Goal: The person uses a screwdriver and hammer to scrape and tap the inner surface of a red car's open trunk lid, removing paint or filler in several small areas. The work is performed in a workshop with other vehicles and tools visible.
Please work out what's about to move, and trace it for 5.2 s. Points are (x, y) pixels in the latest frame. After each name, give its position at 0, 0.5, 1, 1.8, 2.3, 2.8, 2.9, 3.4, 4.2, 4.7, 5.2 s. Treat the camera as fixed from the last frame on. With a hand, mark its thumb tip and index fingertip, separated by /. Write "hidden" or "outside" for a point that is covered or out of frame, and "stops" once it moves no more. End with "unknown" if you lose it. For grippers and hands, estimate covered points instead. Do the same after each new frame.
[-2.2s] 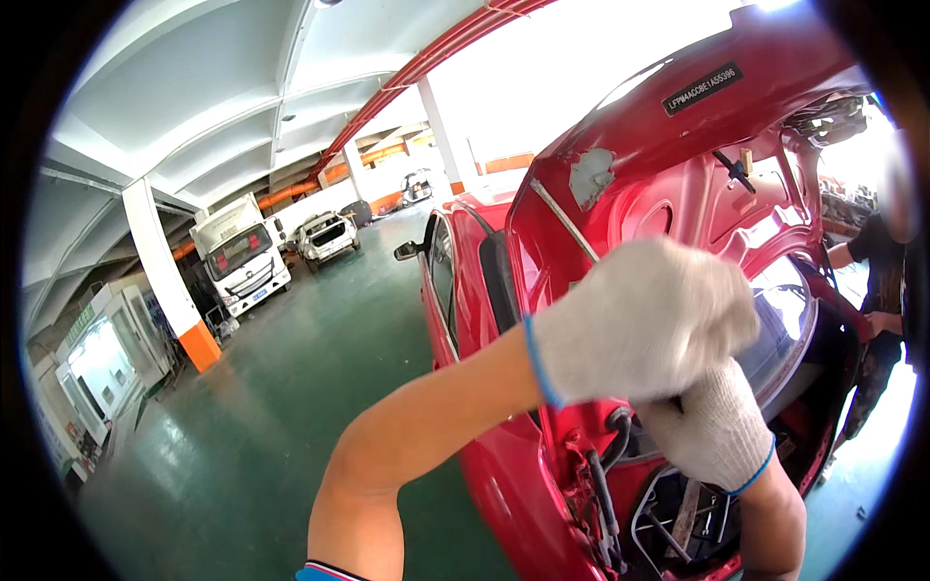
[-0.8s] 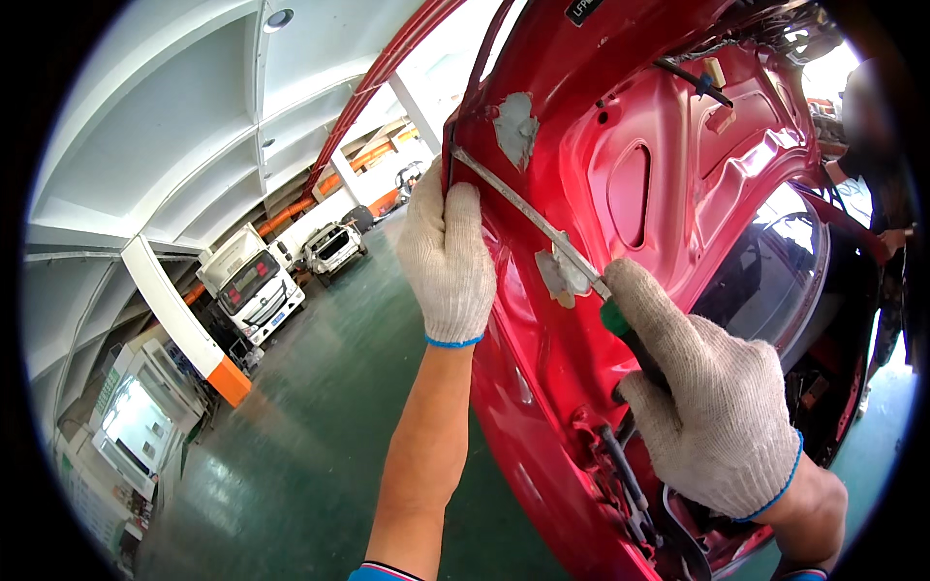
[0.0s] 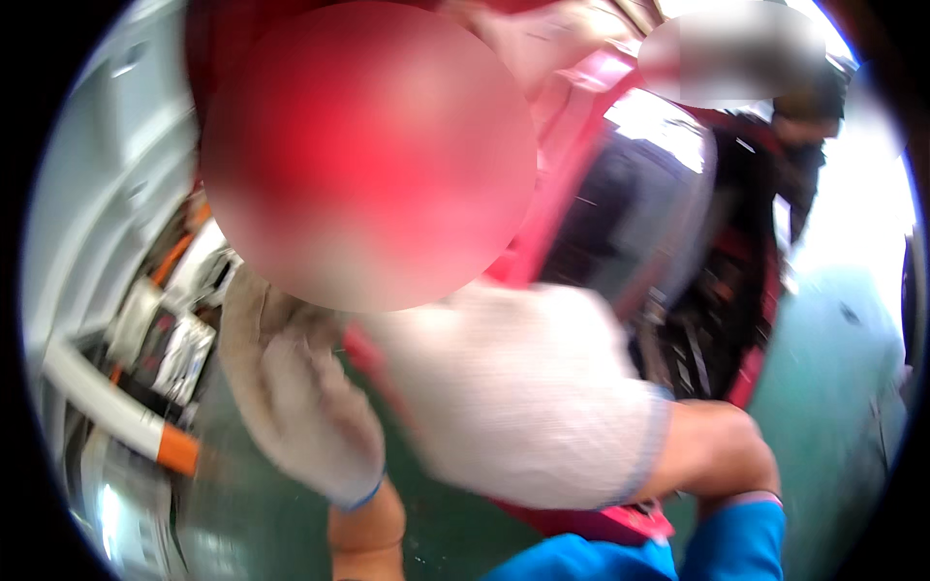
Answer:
long screwdriver with green and black handle: hidden hidden hidden (237, 325) (235, 392) (235, 352) (243, 331) (243, 342) (264, 301) (274, 308) (266, 311)
metal-handled chisel-peen hammer: hidden (700, 374) (638, 388) (678, 328) (702, 389) (712, 378) (716, 382) (682, 338) (297, 401) (219, 368) (220, 334)
right hand: (410, 373)/(359, 268) (292, 363)/(301, 312) (656, 384)/(666, 376) (705, 376)/(706, 374) (715, 428)/(717, 429) (714, 439)/(718, 433) (713, 435)/(718, 429) (667, 398)/(655, 395) (336, 391)/(327, 381) (257, 337)/(253, 335) (253, 320)/(257, 303)

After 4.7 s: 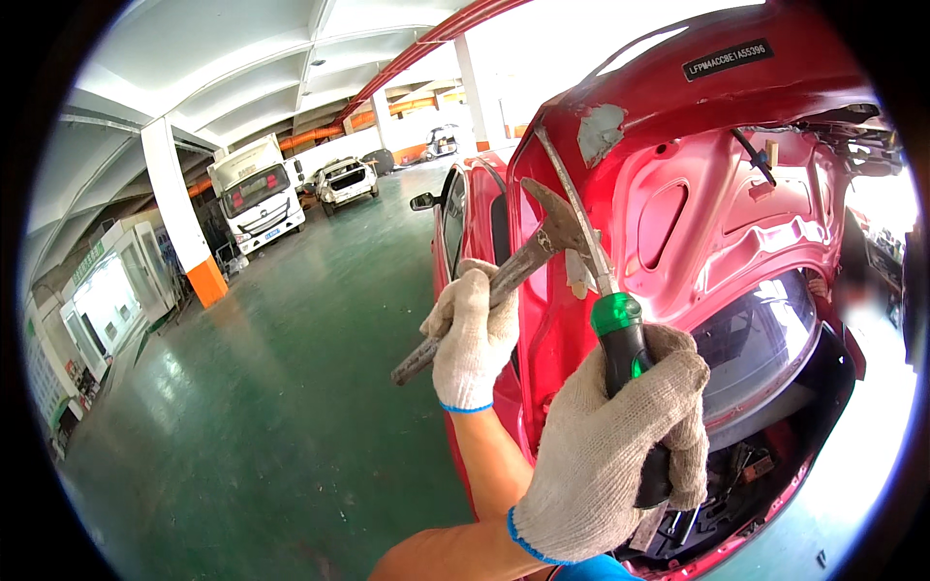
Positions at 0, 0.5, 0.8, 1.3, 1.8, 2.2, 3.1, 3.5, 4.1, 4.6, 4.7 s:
long screwdriver with green and black handle: (606, 285) (610, 285) (605, 286) (613, 289) (605, 289) (607, 290) (593, 298) (521, 330) (436, 422) (544, 477) (554, 504)
metal-handled chisel-peen hammer: (506, 280) (509, 257) (490, 242) (513, 257) (492, 249) (489, 246) (503, 269) (558, 340) (758, 505) (648, 542) (640, 541)
left hand: (688, 351)/(687, 346) (700, 351)/(694, 360) (693, 351)/(686, 356) (697, 360)/(691, 362) (690, 358)/(686, 364) (694, 358)/(680, 360) (665, 373)/(667, 366) (558, 403)/(586, 375) (402, 466)/(509, 426) (521, 510)/(570, 494) (543, 529)/(582, 516)
right hand: (476, 271)/(464, 265) (471, 255)/(481, 246) (458, 247)/(470, 242) (468, 249)/(474, 247) (455, 240)/(461, 242) (453, 236)/(456, 239) (461, 263)/(460, 263) (525, 355)/(516, 342) (711, 517)/(715, 488) (642, 551)/(643, 553) (634, 552)/(634, 554)

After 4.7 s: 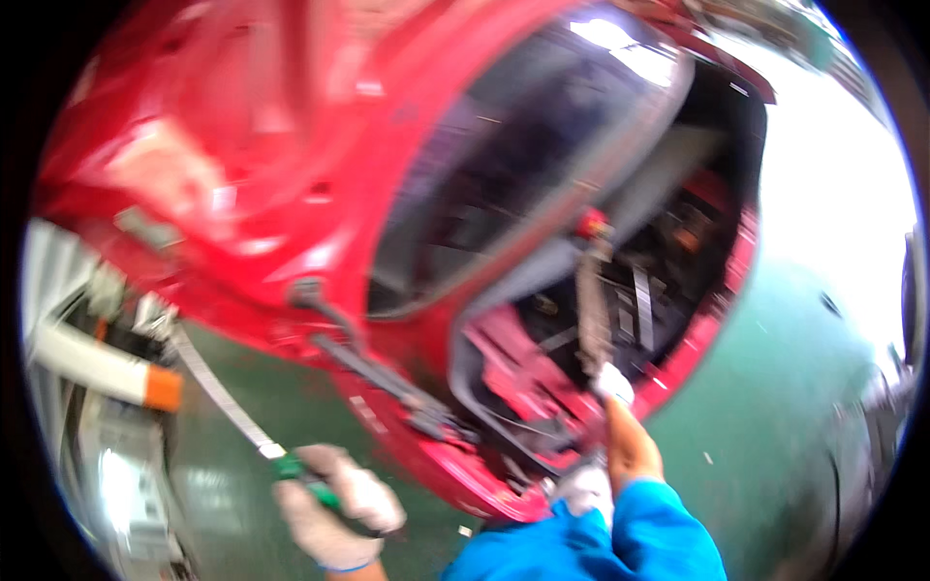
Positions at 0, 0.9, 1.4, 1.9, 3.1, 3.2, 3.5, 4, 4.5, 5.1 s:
long screwdriver with green and black handle: (272, 452) (222, 346) (152, 264) (138, 253) hidden hidden hidden hidden hidden hidden
metal-handled chisel-peen hammer: (599, 363) hidden hidden hidden (556, 428) stops
left hand: (277, 482)/(332, 447) (239, 406)/(231, 309) (97, 185)/(103, 157) (100, 181)/(104, 155) stops
right hand: (601, 376)/(605, 376) (280, 461)/(265, 351) (206, 342)/(165, 276) (194, 334)/(143, 276) unknown

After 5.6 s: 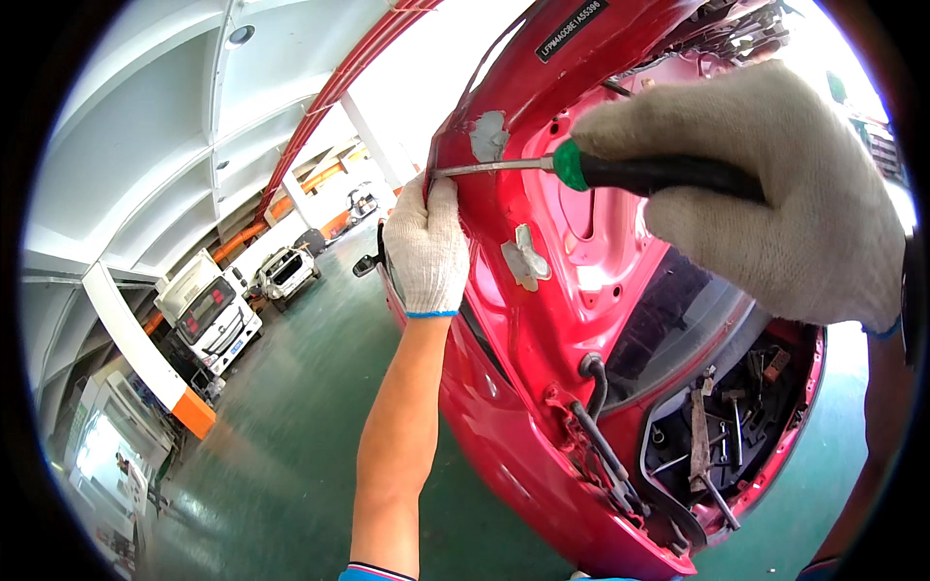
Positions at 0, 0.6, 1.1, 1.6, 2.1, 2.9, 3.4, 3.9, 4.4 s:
long screwdriver with green and black handle: (548, 163) (589, 213) (592, 212) (593, 244) (577, 300) (530, 301) (543, 285) (565, 266) (571, 248)
left hand: (447, 175)/(451, 177) (445, 174)/(445, 166) (443, 173)/(441, 162) (438, 182)/(432, 160) (438, 197)/(419, 168) (439, 196)/(426, 171) stops
right hand: (691, 205)/(606, 142) (662, 271)/(630, 212) (644, 261)/(618, 202) (630, 291)/(620, 224) (622, 363)/(611, 297) (562, 394)/(560, 300) (586, 372)/(587, 287) (601, 320)/(587, 256) (603, 299)/(589, 231)

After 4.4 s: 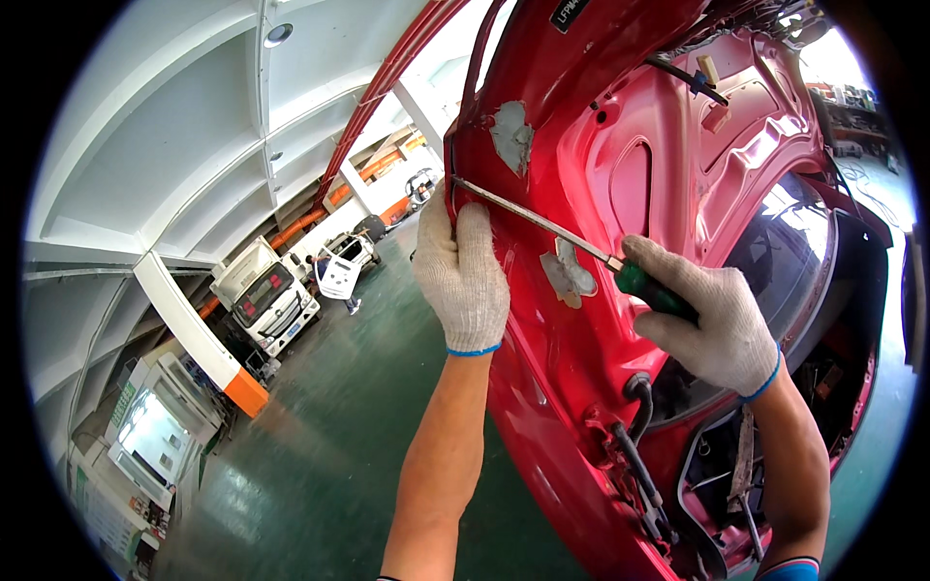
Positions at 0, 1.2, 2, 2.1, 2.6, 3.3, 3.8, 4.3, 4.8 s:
long screwdriver with green and black handle: (613, 264) (614, 248) (603, 262) (600, 262) (572, 282) (603, 268) (627, 259) (641, 251) (636, 252)
metal-handled chisel-peen hammer: (750, 520) (750, 520) (740, 520) (740, 520) (737, 520) (838, 435) (552, 349) (492, 311) (491, 300)
left hand: (467, 203)/(455, 172) (472, 205)/(455, 169) (687, 322)/(668, 298) (672, 326)/(659, 296) (599, 329)/(602, 278) (674, 310)/(656, 267) (691, 314)/(695, 274) stops
right hand: (647, 325)/(634, 245) (655, 289)/(653, 268) (712, 224)/(690, 230) (709, 230)/(690, 231) (760, 486)/(763, 484) (827, 457)/(819, 434) (502, 384)/(483, 373) (446, 317)/(444, 315) (436, 313)/(444, 315)

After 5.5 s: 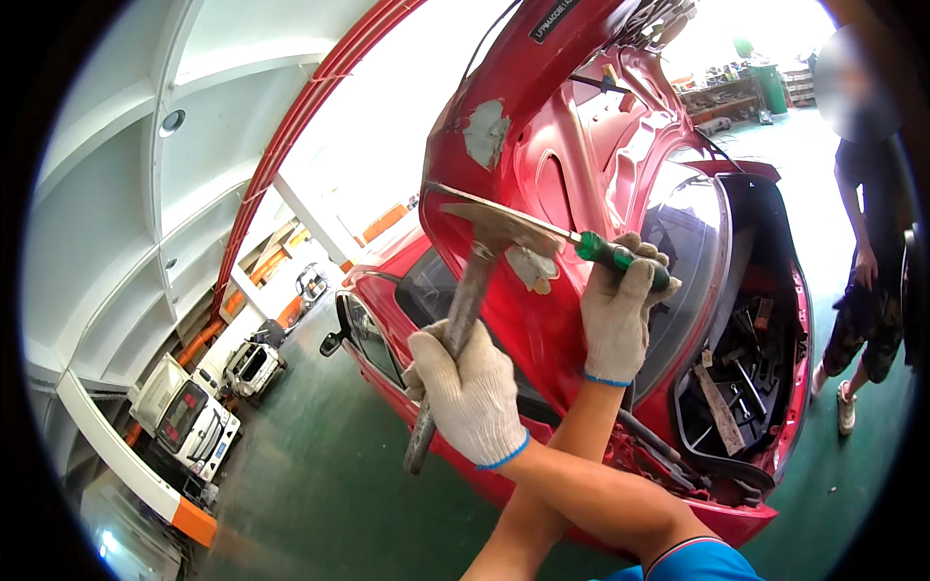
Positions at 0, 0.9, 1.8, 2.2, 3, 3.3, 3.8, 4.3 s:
long screwdriver with green and black handle: (574, 238) (575, 239) (285, 199) (350, 81) stops
metal-handled chisel-peen hammer: (461, 320) (540, 368) (698, 374) (474, 309) (476, 319) (455, 305) (455, 319) (413, 303)
left hand: (644, 261)/(634, 236) (646, 266)/(633, 237) (380, 196)/(360, 194) (426, 138)/(398, 141) (419, 141)/(391, 146) (417, 144)/(390, 146) (426, 140)/(397, 148) (426, 142)/(396, 148)
right hand: (417, 331)/(427, 339) (487, 394)/(479, 394) (648, 410)/(629, 368) (477, 321)/(430, 328) (451, 319)/(411, 316) (437, 315)/(403, 318) (432, 325)/(396, 324) (393, 311)/(370, 323)

